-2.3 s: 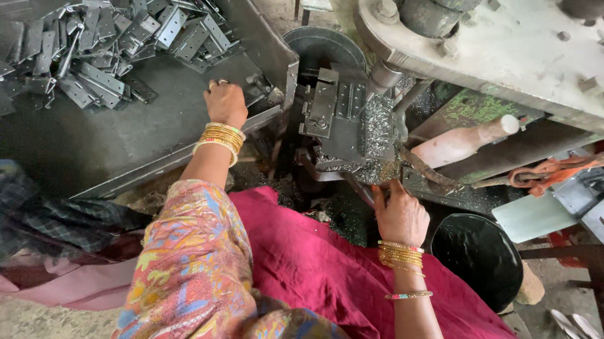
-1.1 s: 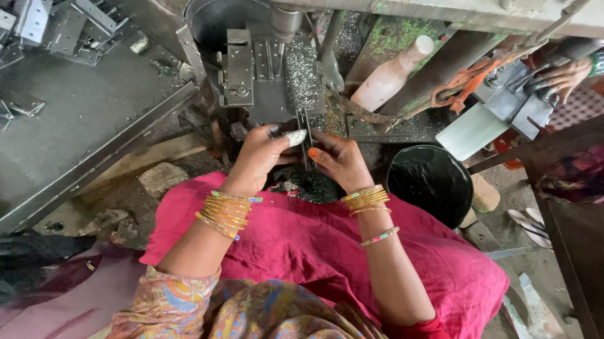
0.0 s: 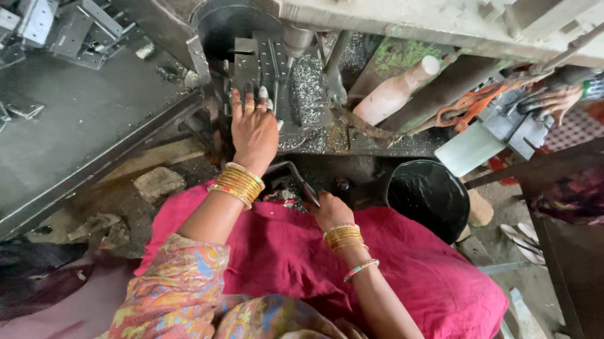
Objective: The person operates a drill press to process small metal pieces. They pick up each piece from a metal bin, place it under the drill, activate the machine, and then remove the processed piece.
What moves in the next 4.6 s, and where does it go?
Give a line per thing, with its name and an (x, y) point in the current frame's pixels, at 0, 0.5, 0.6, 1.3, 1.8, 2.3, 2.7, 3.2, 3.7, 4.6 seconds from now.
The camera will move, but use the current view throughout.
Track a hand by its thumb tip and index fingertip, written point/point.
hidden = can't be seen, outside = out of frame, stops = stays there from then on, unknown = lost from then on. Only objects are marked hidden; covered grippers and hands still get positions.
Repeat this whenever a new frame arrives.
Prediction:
bent metal lever handle: (298, 179) (301, 179) (302, 178) (299, 188) (298, 187) (298, 177) (299, 183) (297, 170) (293, 160) (300, 186)
steel hinge with holes: (274, 99) (273, 95) (271, 99) (274, 91) (274, 82) (277, 77) (276, 74) (275, 95) (271, 107) (270, 106)
left hand: (278, 123)/(267, 114) (275, 103)/(274, 89) (258, 87)/(256, 72) (269, 109)/(269, 100) (268, 112)/(266, 109) (270, 101)/(267, 89) (270, 100)/(268, 89) (286, 121)/(285, 111) (267, 132)/(267, 131) (275, 125)/(269, 120)
right hand: (306, 204)/(322, 202) (307, 201)/(322, 201) (309, 197)/(325, 196) (305, 206)/(322, 207) (304, 209)/(319, 208) (307, 200)/(323, 199) (303, 201)/(319, 203) (307, 165)/(322, 165) (304, 175)/(322, 173) (306, 203)/(322, 205)

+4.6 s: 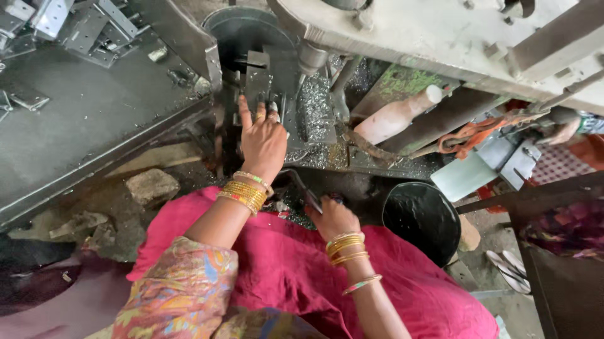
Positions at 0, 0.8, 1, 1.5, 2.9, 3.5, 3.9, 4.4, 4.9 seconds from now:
steel hinge with holes: (278, 105) (283, 91) (287, 80) (278, 82) stops
steel hinge with holes: hidden hidden hidden hidden hidden (92, 92) (138, 84) (217, 102) (278, 117)
steel hinge with holes: hidden hidden hidden hidden (85, 111) (79, 119) (75, 126) (68, 136) (68, 136)
left hand: (282, 124)/(275, 119) (279, 112)/(278, 95) (282, 105)/(278, 101) (202, 108)/(193, 103) (85, 121)/(82, 108) (79, 89)/(79, 86) (129, 85)/(130, 69) (224, 77)/(235, 48) (283, 138)/(271, 116)
right hand: (308, 204)/(323, 207) (307, 210)/(321, 211) (309, 205)/(324, 206) (335, 197)/(340, 189) (337, 194)/(338, 191) (328, 200)/(329, 197) (327, 201)/(328, 198) (333, 203)/(333, 199) (315, 200)/(323, 193)

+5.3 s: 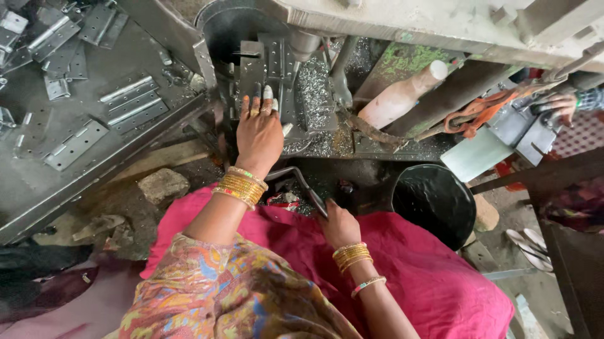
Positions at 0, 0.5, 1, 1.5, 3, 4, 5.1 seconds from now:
bent metal lever handle: (306, 186) (305, 190) (303, 185) (303, 180) (308, 171) (305, 188) (305, 187)
steel hinge with holes: (279, 100) (280, 96) (278, 85) (279, 83) (284, 99) (279, 84) (276, 82)
left hand: (279, 124)/(274, 108) (278, 117)/(272, 101) (274, 113)/(272, 100) (277, 108)/(274, 90) (284, 120)/(277, 110) (276, 116)/(275, 97) (97, 154)/(65, 138)
right hand: (315, 210)/(328, 204) (307, 209)/(321, 211) (309, 209)/(327, 209) (310, 198)/(325, 195) (314, 197)/(333, 200) (312, 205)/(327, 204) (330, 202)/(332, 200)

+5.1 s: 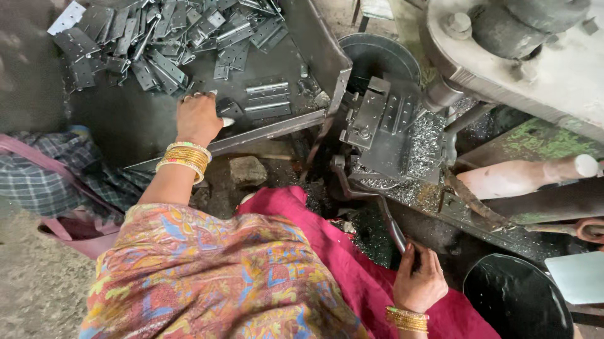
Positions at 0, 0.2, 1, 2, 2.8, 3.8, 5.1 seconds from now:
steel hinge with holes: (397, 114) (397, 114) (397, 114) (407, 96) hidden hidden hidden
steel hinge with holes: (226, 112) (230, 119) (388, 138) (397, 132) (404, 114) (400, 137) (404, 115)
left hand: (227, 122)/(212, 101) (226, 121)/(217, 106) (367, 154)/(367, 148) (388, 148)/(383, 136) (388, 132)/(390, 119) (403, 156)/(390, 153) (389, 137)/(387, 129)
right hand: (411, 245)/(413, 244) (408, 247)/(410, 246) (407, 245)/(410, 243) (380, 240)/(395, 246) (377, 240)/(396, 247) (394, 241)/(406, 238) (385, 236)/(401, 244)

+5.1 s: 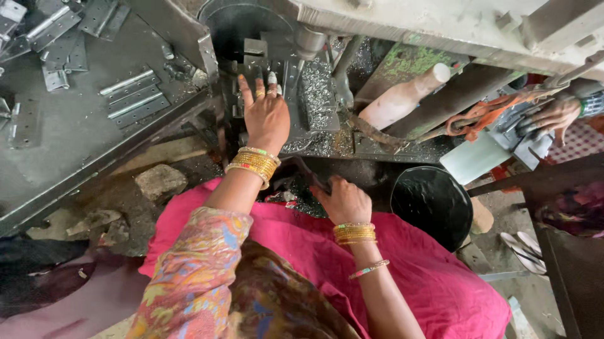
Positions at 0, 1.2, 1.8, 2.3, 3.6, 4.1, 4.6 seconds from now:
bent metal lever handle: (310, 173) (307, 187) (306, 191) (309, 182) (305, 182) (303, 190) (303, 177)
steel hinge with holes: (282, 81) (284, 85) (284, 85) (284, 85) (275, 52) hidden hidden
steel hinge with holes: hidden (150, 114) (133, 115) (123, 115) stops
steel hinge with holes: hidden (141, 99) (117, 104) (286, 124) (277, 95) (277, 109) (278, 80)
left hand: (276, 107)/(273, 99) (158, 121)/(119, 92) (133, 112)/(124, 96) (287, 141)/(279, 121) (279, 123)/(270, 112) (273, 119)/(272, 105) (271, 107)/(270, 92)
right hand: (310, 201)/(328, 202) (327, 201)/(331, 199) (324, 202)/(328, 200) (319, 204)/(334, 196) (307, 206)/(327, 209) stops

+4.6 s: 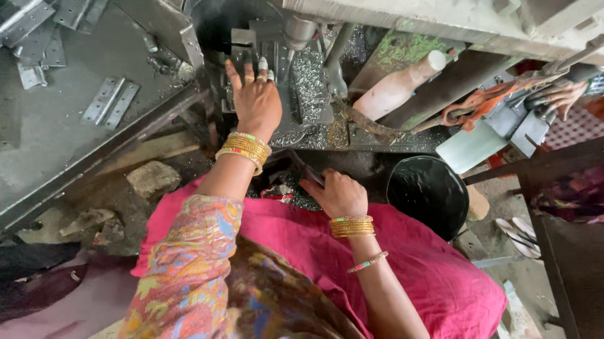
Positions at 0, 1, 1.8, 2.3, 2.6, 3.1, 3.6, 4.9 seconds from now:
bent metal lever handle: (302, 167) (298, 172) (305, 178) (305, 173) (305, 177) (307, 184) (309, 174) (303, 179)
steel hinge with holes: (273, 66) (269, 91) (275, 99) (271, 83) (272, 69) (268, 69) stops
left hand: (266, 95)/(265, 79) (274, 98)/(268, 93) (276, 113)/(269, 100) (270, 101)/(266, 84) (269, 99)/(268, 79) (265, 97)/(259, 79) (80, 96)/(44, 84) (108, 106)/(85, 92)
right hand: (305, 198)/(325, 199) (308, 184)/(316, 182) (310, 196)/(327, 195) (309, 197)/(327, 195) (305, 201)/(325, 198) (310, 206)/(325, 196) (328, 190)/(332, 187) (323, 193)/(325, 190)

